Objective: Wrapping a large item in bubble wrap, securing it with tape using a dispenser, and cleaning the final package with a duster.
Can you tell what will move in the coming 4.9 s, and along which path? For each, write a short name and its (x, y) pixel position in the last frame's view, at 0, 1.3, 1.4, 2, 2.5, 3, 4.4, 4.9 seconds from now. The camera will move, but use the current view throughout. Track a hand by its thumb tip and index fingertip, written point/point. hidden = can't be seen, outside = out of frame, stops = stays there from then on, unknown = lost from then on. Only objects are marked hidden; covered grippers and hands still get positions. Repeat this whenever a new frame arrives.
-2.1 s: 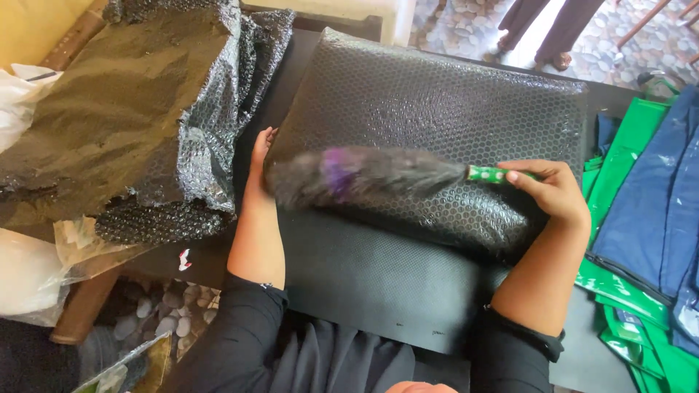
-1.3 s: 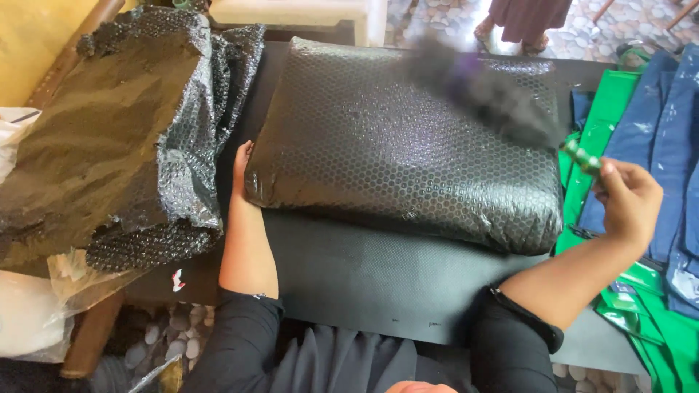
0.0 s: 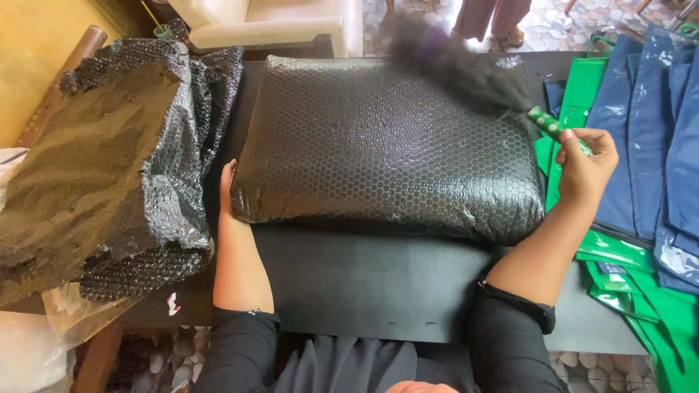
feather duster with green dotted handle: (486, 85) (612, 122) (601, 128) (654, 102) (424, 92) (377, 104) (306, 196) (296, 177)
left hand: (226, 169)/(246, 169) (224, 168)/(246, 167) (225, 167)/(246, 166) (217, 163)/(239, 161) (217, 180)/(241, 177) (226, 192)/(249, 189) (188, 176)/(216, 158) (190, 181)/(224, 164)
right hand: (567, 131)/(576, 138) (684, 214)/(662, 193) (695, 215)/(672, 196) (688, 177)/(677, 157) (462, 130)/(475, 125) (459, 140)/(467, 128) (397, 201)/(398, 185) (377, 216)/(375, 203)

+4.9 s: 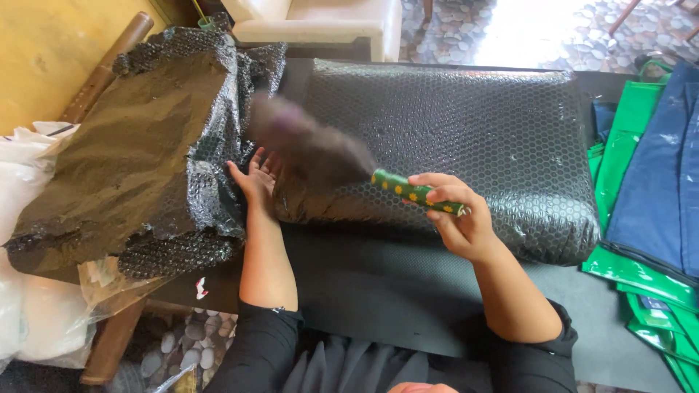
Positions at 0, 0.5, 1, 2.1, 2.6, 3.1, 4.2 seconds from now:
feather duster with green dotted handle: (349, 162) (358, 145) (441, 107) (657, 173) (677, 153) (646, 149) (483, 176)
left hand: (229, 161)/(261, 149) (228, 163)/(261, 150) (231, 162)/(265, 150) (241, 157)/(274, 151) (247, 157)/(277, 153) (247, 156)/(275, 153) (257, 156)/(279, 153)
right hand: (427, 208)/(426, 194) (417, 206)/(415, 194) (494, 177)/(503, 162) (690, 209)/outside outside outside (595, 124)/(594, 112)

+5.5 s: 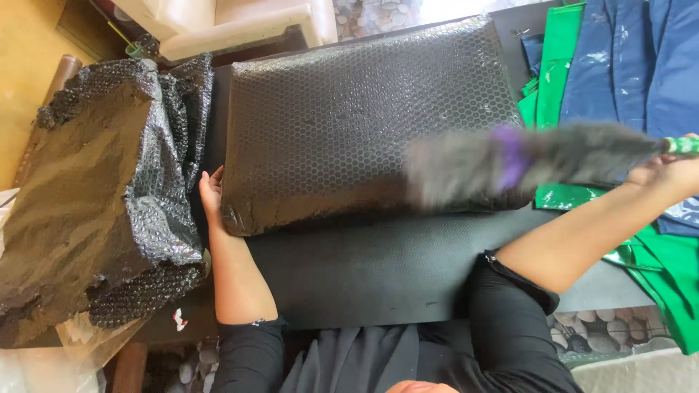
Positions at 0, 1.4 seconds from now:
feather duster with green dotted handle: (584, 155) (559, 103)

